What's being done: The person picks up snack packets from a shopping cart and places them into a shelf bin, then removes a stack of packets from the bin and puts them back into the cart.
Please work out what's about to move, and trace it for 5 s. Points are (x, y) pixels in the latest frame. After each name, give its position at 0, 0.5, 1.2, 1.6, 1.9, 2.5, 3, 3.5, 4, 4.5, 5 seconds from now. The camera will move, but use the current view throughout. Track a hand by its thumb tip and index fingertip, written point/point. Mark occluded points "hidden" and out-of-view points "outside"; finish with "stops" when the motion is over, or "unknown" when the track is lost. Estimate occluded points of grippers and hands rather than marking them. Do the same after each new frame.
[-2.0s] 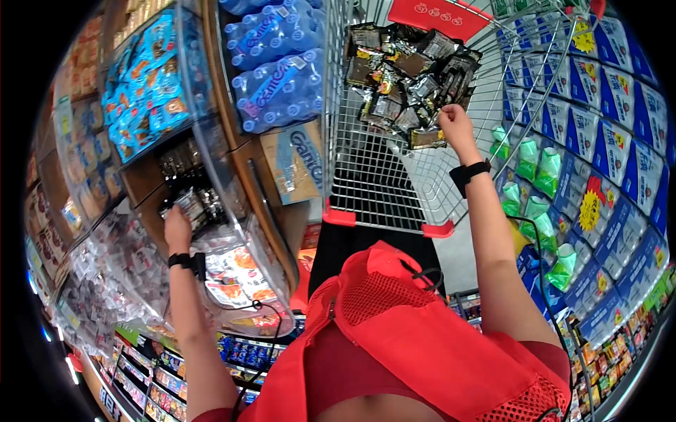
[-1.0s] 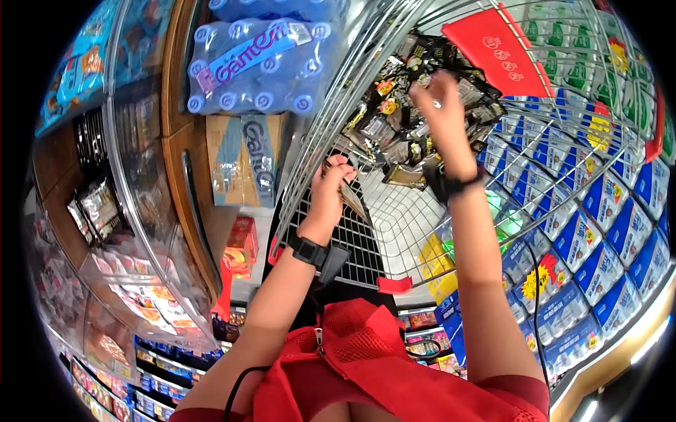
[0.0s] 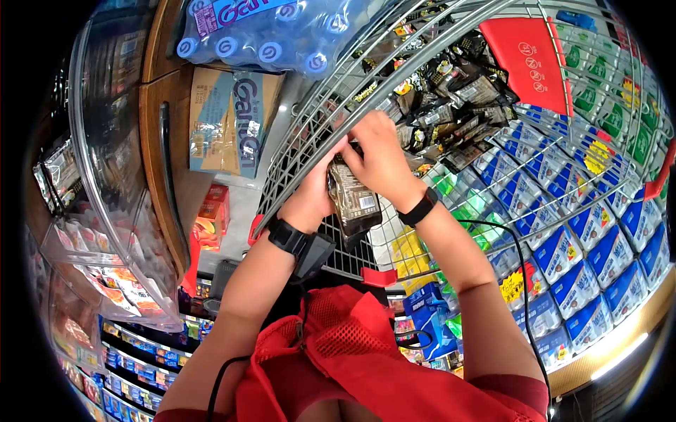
stack of black snack packets: (354, 194) (352, 187) (348, 164) (351, 179) (384, 165) (356, 182) (361, 178) (355, 167) (356, 168) (358, 174) (357, 168)
left hand: (333, 129)/(356, 130) (333, 128)/(356, 127) (374, 163)/(362, 118) (319, 136)/(356, 122) (356, 160)/(342, 112) (350, 156)/(375, 126) (355, 144)/(374, 127) (327, 124)/(371, 119) (351, 144)/(356, 111) (330, 134)/(367, 127) (345, 139)/(372, 129)
right hand: (344, 139)/(345, 128) (404, 54)/(411, 52) (434, 130)/(444, 140) (354, 164)/(332, 146) (395, 146)/(382, 145) (440, 55)/(444, 58) (395, 34)/(411, 34) (377, 202)/(367, 202) (393, 84)/(411, 71) (356, 122)/(365, 114) (458, 74)/(470, 70)

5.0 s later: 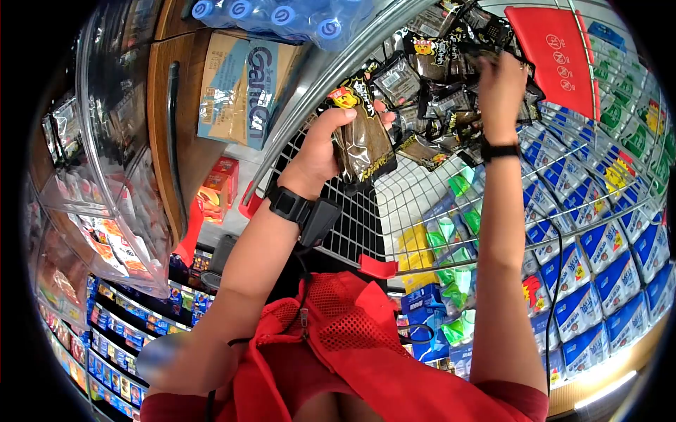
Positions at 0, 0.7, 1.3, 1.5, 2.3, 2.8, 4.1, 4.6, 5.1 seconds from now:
stack of black snack packets: (361, 137) (364, 146) (364, 140) (367, 144) (395, 252) (81, 346) (45, 282) (67, 146) (73, 137)
black snack packet: hidden hidden (506, 47) (442, 81) hidden hidden hidden hidden hidden
left hand: (349, 104)/(382, 98) (362, 132)/(377, 80) (350, 102)/(381, 92) (357, 104)/(391, 110) (350, 299)/(398, 195) unknown
right hand: (482, 58)/(495, 56) (382, 122)/(396, 85) (510, 64)/(517, 63) (482, 94)/(477, 84) (365, 266)/(375, 219) unknown

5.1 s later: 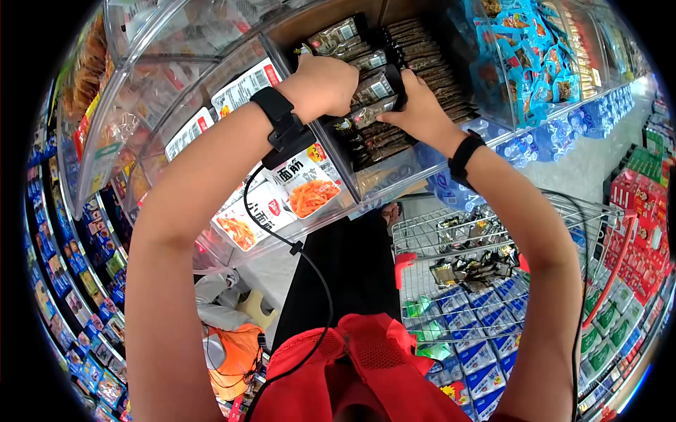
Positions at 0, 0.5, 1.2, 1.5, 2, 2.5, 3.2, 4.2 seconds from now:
left hand: (338, 101)/(338, 85) (336, 87)/(324, 60) (313, 100)/(311, 89) (338, 41)/(333, 36) (331, 36)/(337, 33) (324, 86)/(324, 78) (334, 38)/(349, 23) (578, 399)/(590, 397)
right hand: (382, 110)/(395, 72) (403, 110)/(406, 45) (372, 117)/(346, 48) (386, 109)/(381, 54) (386, 94)/(389, 40) (400, 101)/(407, 90) (503, 279)/(506, 272) (465, 276)/(468, 276)

